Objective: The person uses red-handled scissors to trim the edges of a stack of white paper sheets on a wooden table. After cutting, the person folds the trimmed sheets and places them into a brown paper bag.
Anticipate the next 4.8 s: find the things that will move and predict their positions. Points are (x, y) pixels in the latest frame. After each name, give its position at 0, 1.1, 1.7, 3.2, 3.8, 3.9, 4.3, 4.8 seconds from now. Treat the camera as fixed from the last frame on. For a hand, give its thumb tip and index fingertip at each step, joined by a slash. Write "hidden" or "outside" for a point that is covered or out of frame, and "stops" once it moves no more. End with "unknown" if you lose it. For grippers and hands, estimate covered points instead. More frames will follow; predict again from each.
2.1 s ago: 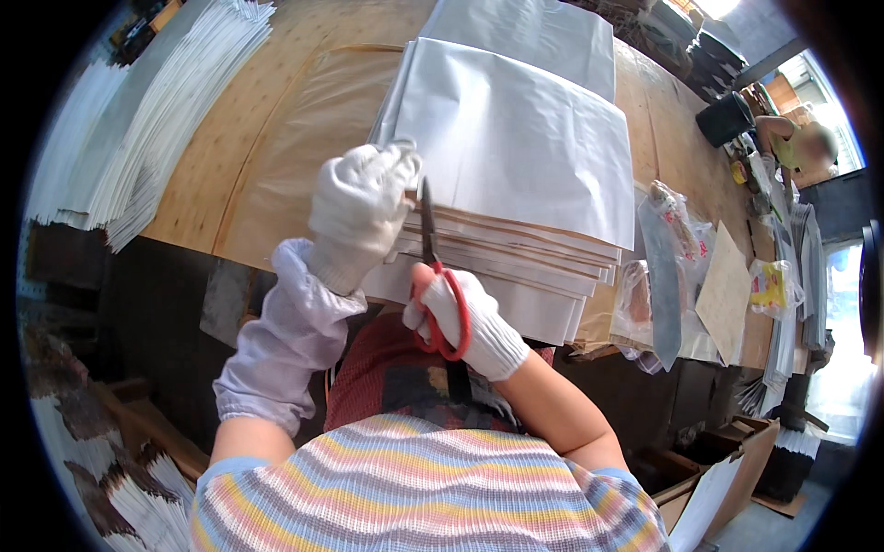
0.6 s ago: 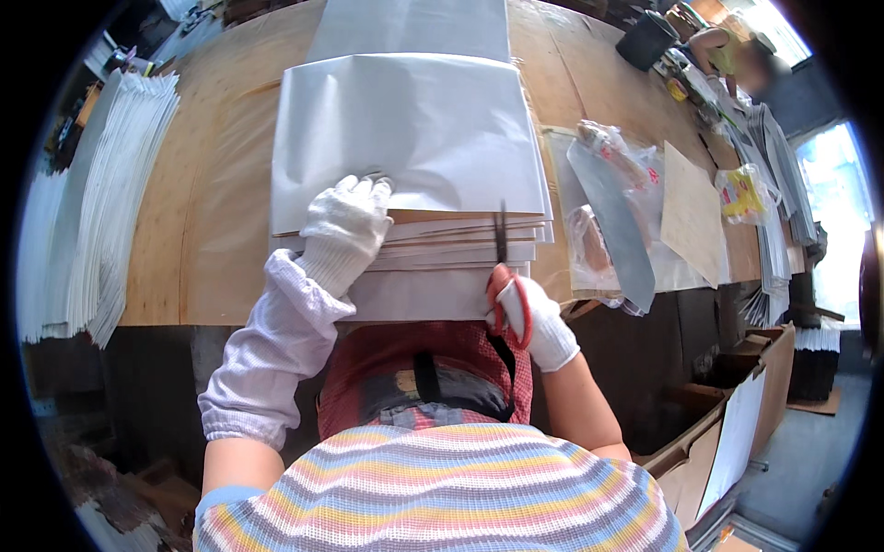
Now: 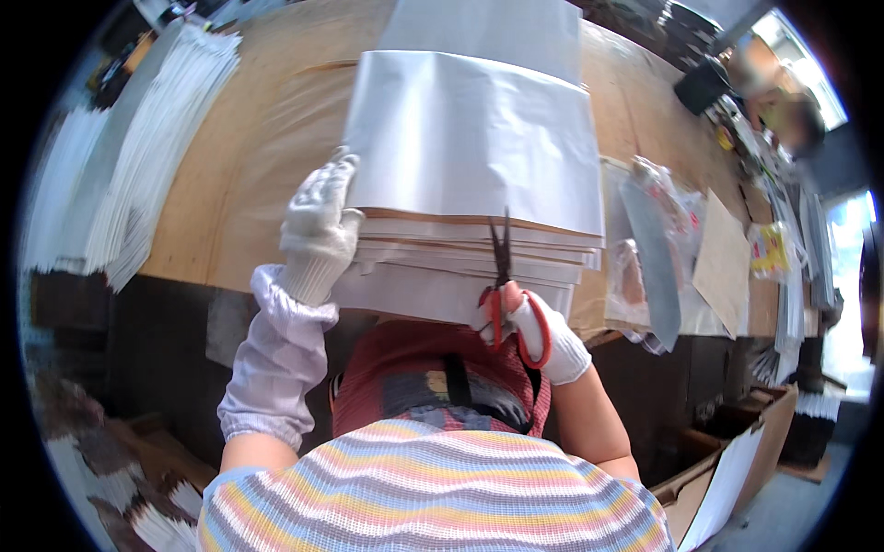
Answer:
red-handled scissors: (506, 290) (518, 304) (546, 308) (490, 305) (478, 309) (484, 311) (500, 337) (632, 452)
white paper bag: (477, 138) (495, 37) (499, 37) hidden hidden hidden hidden hidden
white paper bag: hidden (494, 143) (484, 148) (497, 31) (514, 19) stops
left hand: (349, 210)/(352, 159) (468, 196)/(484, 150) (444, 223)/(460, 192) (434, 61)/(461, 15) (421, 236)/(440, 186) (424, 236)/(443, 183) (435, 212)/(445, 163) (466, 186)/(479, 141)
right hand: (506, 279)/(489, 314) (536, 289)/(497, 338) (536, 301)/(528, 335) (504, 302)/(464, 343) (471, 300)/(453, 341) (476, 302)/(458, 339) (494, 339)/(469, 366) (645, 454)/(627, 449)

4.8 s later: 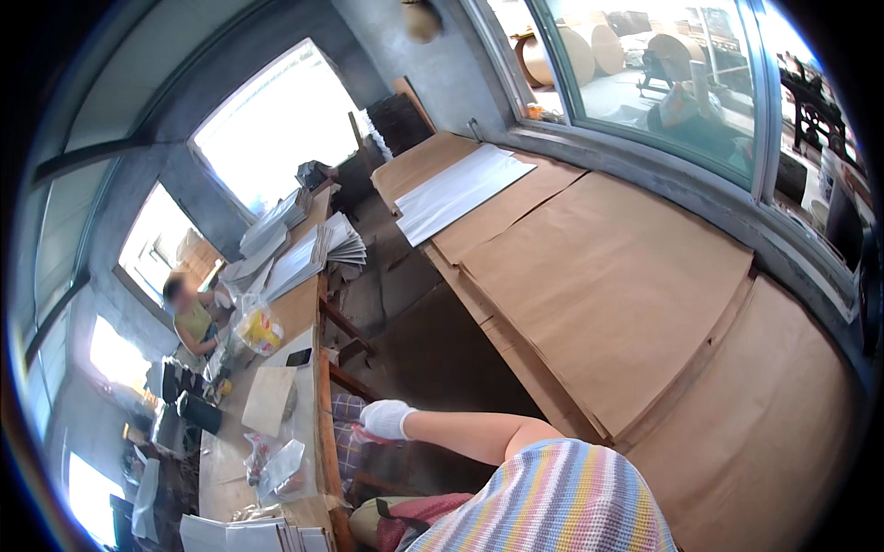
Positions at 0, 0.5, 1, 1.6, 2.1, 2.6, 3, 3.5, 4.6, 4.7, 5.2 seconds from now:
red-handled scissors: (367, 433) (325, 454) (307, 533) (328, 550) outside outside outside outside outside outside outside
white paper bag: (251, 540) (251, 540) (251, 540) (251, 540) (251, 540) outside outside outside outside outside outside
right hand: (354, 430)/(374, 433) (325, 458)/(338, 451) (302, 537)/(320, 528) (320, 551)/outside outside outside outside outside outside outside outside

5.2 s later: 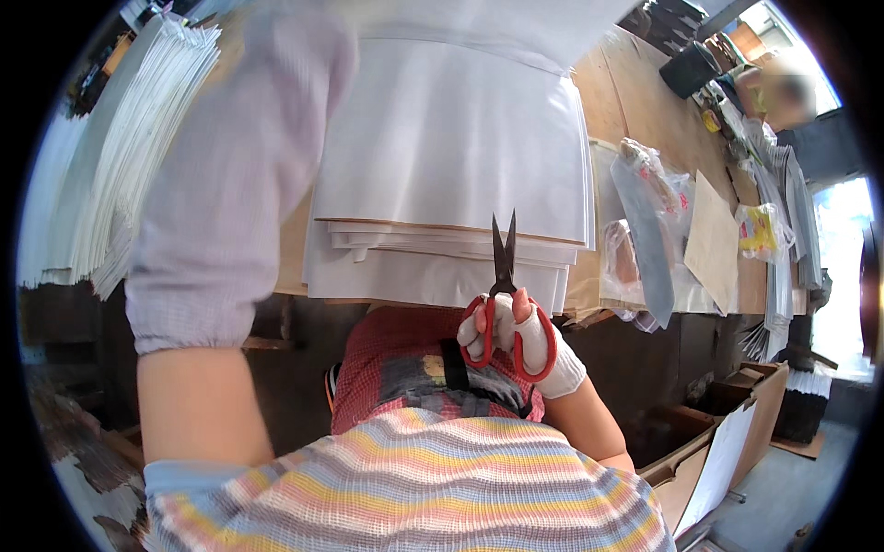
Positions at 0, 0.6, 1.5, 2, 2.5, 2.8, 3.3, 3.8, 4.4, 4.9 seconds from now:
red-handled scissors: (504, 295) (502, 305) (546, 286) (411, 278) (390, 285) (365, 269) (486, 297) (489, 286) (553, 286) (407, 283)
white paper bag: (453, 138) (463, 139) (465, 141) (455, 138) (455, 134) (455, 135) (486, 24) (475, 30) stops
white paper bag: hidden hidden hidden hidden hidden hidden (455, 144) (473, 144) (478, 145) (463, 145)
left hand: (428, 96)/(447, 58) (432, 222)/(442, 178) (416, 209)/(440, 174) (327, 216)/(330, 165) (331, 214)/(335, 163) (328, 212)/(335, 165) (396, 15)/outside (444, 231)/(449, 190) (415, 227)/(431, 184) (344, 227)/(348, 173)
right hand: (527, 293)/(484, 334) (488, 312)/(490, 332) (531, 283)/(521, 311) (396, 263)/(397, 317) (363, 281)/(380, 325) (337, 264)/(345, 310) (502, 292)/(459, 332) (483, 274)/(472, 323) (543, 273)/(531, 311) (390, 273)/(394, 319)

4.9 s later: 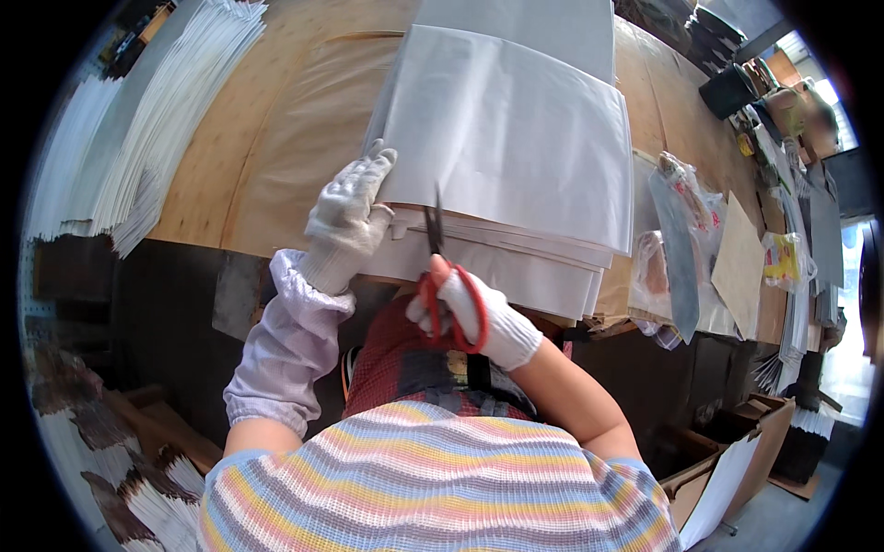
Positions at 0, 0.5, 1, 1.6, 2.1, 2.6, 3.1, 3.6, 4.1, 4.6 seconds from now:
red-handled scissors: (441, 268) (486, 284) (548, 301) (542, 292) (543, 290) (538, 285) (592, 298) (557, 297) (422, 269) (528, 295)
white paper bag: (508, 135) (542, 117) (547, 21) (525, 33) (525, 33) (525, 33) (525, 33) (525, 33) (525, 33) hidden
white paper bag: hidden (536, 143) (536, 143) (536, 143) (526, 143) (524, 142) (529, 142) (530, 144) (510, 136) (548, 26)
left hand: (381, 206)/(390, 152) (390, 69)/(397, 43) (487, 194)/(516, 142) (493, 239)/(513, 192) (495, 228)/(509, 190) (492, 223)/(507, 191) (487, 221)/(503, 189) (404, 213)/(397, 156) (394, 213)/(405, 170) outside
right hand: (425, 256)/(423, 304) (464, 303)/(451, 324) (558, 296)/(519, 330) (555, 269)/(523, 314) (553, 268)/(525, 318) (545, 265)/(525, 318) (585, 285)/(571, 321) (557, 293)/(526, 323) (398, 263)/(400, 316) (536, 297)/(490, 326)

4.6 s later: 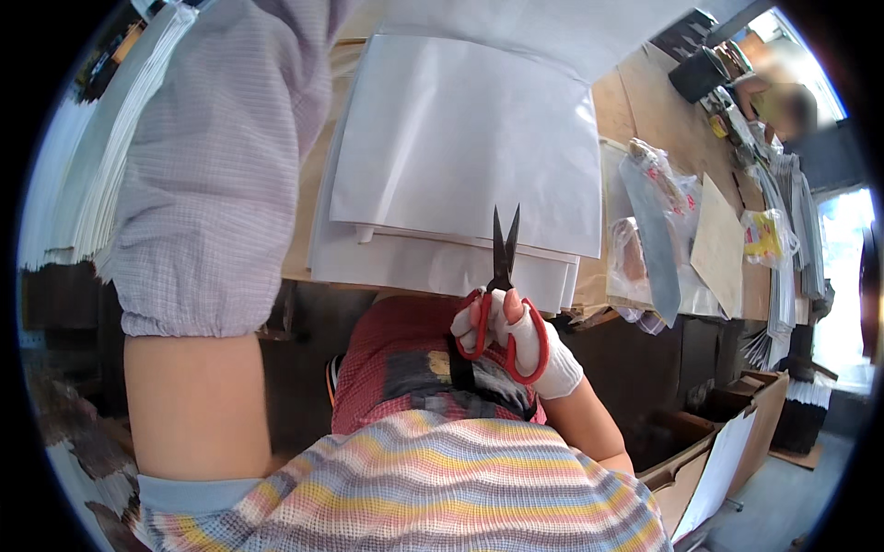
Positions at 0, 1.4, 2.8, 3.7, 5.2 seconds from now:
red-handled scissors: (503, 291) (549, 298) (458, 302) (512, 291) (490, 299)
white paper bag: (511, 25) (525, 45) (525, 45) hidden hidden
white paper bag: (472, 141) (499, 149) (534, 124) (503, 48) (503, 48)
left hand: outside (440, 234)/(463, 197) (358, 44)/outside (387, 223)/(382, 160) (443, 249)/(455, 206)
right hand: (510, 293)/(467, 325) (543, 284)/(529, 321) (443, 325)/(422, 329) (512, 284)/(488, 317) (495, 278)/(472, 327)

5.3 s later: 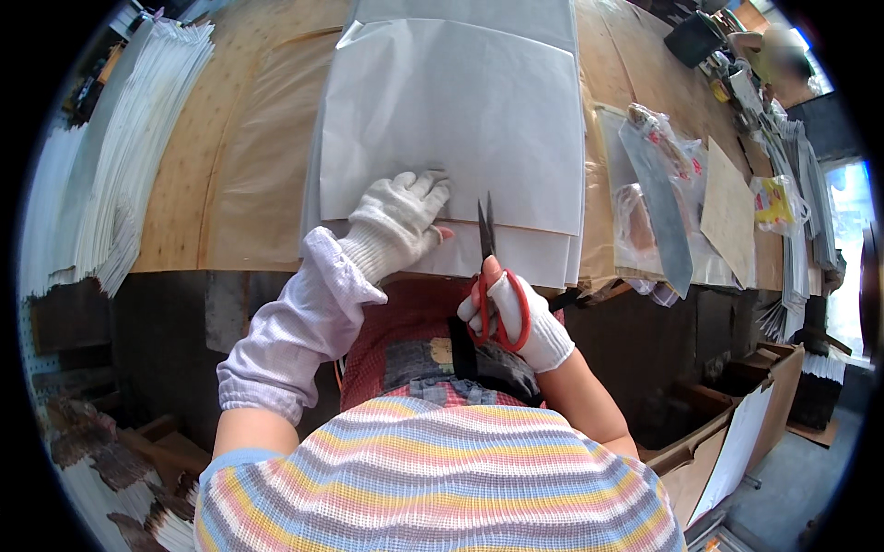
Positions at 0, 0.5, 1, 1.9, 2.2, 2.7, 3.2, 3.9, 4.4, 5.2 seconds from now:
red-handled scissors: (490, 269) (485, 272) (483, 267) (548, 274) (477, 286) (353, 263) (480, 276) (681, 288) (697, 249) (697, 249)
white paper bag: (453, 121) (454, 123) (452, 122) (450, 121) (451, 123) (456, 116) (466, 33) (430, 77) (430, 77) (459, 76)
left hand: (439, 227)/(445, 183) (438, 223)/(445, 181) (434, 219)/(442, 181) (411, 214)/(427, 178) (339, 217)/(328, 163) (325, 217)/(329, 173) unknown
right hand: (489, 250)/(474, 302) (484, 254)/(470, 305) (485, 246)/(469, 302) (536, 265)/(526, 300) (466, 272)/(457, 322) (330, 259)/(346, 306) (480, 301)/(453, 313) (683, 278)/(684, 289) (678, 301)/(683, 304) (489, 277)/(497, 228)

